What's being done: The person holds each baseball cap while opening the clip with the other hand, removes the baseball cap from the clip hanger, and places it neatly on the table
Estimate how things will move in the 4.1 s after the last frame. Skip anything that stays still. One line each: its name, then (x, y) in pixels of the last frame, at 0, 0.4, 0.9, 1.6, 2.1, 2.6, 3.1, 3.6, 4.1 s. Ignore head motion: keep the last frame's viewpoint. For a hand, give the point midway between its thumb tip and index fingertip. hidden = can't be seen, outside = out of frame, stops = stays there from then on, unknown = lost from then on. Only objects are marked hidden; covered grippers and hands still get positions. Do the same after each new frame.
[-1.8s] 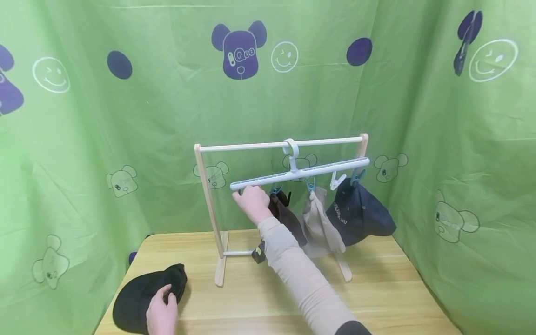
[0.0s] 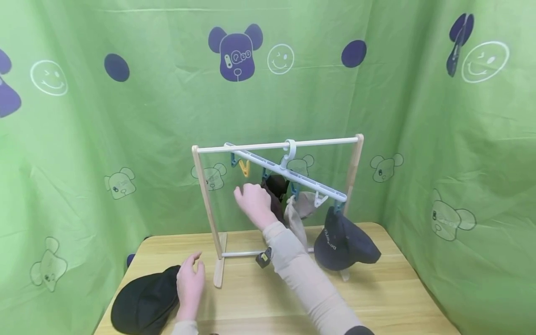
brown baseball cap: (276, 197) (276, 197) (276, 197) (276, 197) (276, 197) (276, 197) (257, 203) stops
left hand: (215, 254) (221, 249) (228, 240) (240, 230) (248, 225) (256, 221) (266, 215) (272, 211) (268, 208)
right hand: (255, 193) (262, 188) (272, 182) (280, 177) (279, 175) (275, 178) stops

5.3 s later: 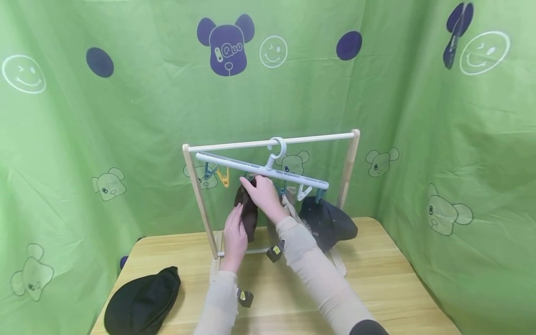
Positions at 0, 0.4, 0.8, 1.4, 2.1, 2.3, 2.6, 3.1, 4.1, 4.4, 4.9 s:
brown baseball cap: (249, 212) (249, 214) (249, 216) (247, 218) (247, 220) (247, 220) (247, 220) (248, 222) stops
right hand: (259, 180) (257, 178) (259, 181) (262, 186) stops

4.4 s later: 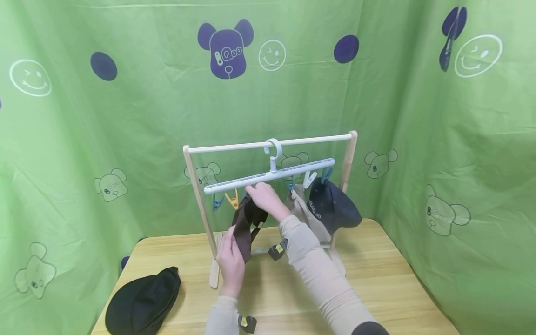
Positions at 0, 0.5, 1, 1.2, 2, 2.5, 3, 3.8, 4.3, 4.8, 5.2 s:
brown baseball cap: (248, 223) (248, 226) (247, 225) (248, 224) (244, 235) (242, 235) (239, 238) (227, 243) (217, 246) (208, 248) (198, 249)
left hand: (248, 230) (248, 232) (248, 229) (250, 228) (245, 237) (242, 238) (238, 241) (226, 247) (216, 251) (206, 254) (196, 255)

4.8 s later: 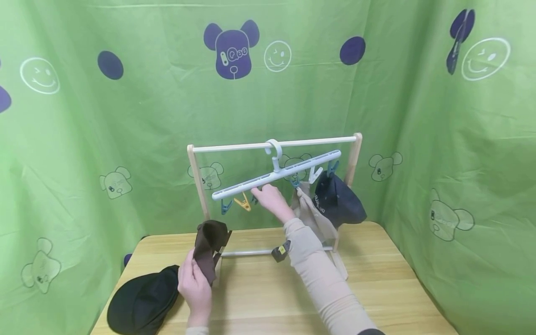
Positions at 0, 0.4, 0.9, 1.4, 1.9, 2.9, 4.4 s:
brown baseball cap: (210, 248) (201, 248) (190, 246) (177, 247) (171, 256) (168, 265) (169, 289)
left hand: (208, 254) (199, 254) (187, 255) (177, 256) (172, 264) (174, 270) (197, 287)

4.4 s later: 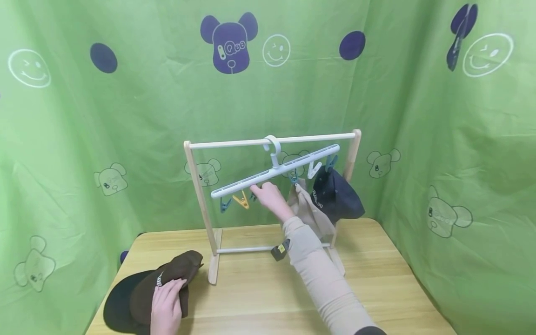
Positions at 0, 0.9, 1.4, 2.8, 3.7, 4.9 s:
left hand: (195, 284) (204, 297) (207, 302) (211, 301) (214, 287) (241, 260)

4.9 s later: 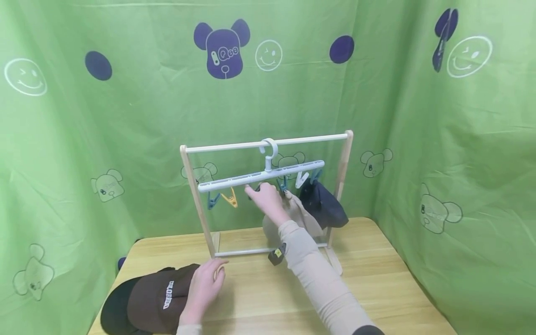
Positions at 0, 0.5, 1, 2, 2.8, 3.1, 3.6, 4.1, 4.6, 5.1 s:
beige baseball cap: (299, 218) (299, 218) (299, 218) (299, 218) (299, 218) (299, 218) (271, 223) (269, 222) (269, 222) (266, 219)
left hand: (239, 262) (246, 254) (251, 250) (257, 244) (272, 240) (274, 238) (278, 230) (279, 223) (279, 220) (278, 219)
right hand: (263, 190) (263, 190) (262, 191) (286, 184) (287, 191) (286, 193) (283, 193) (282, 194) stops

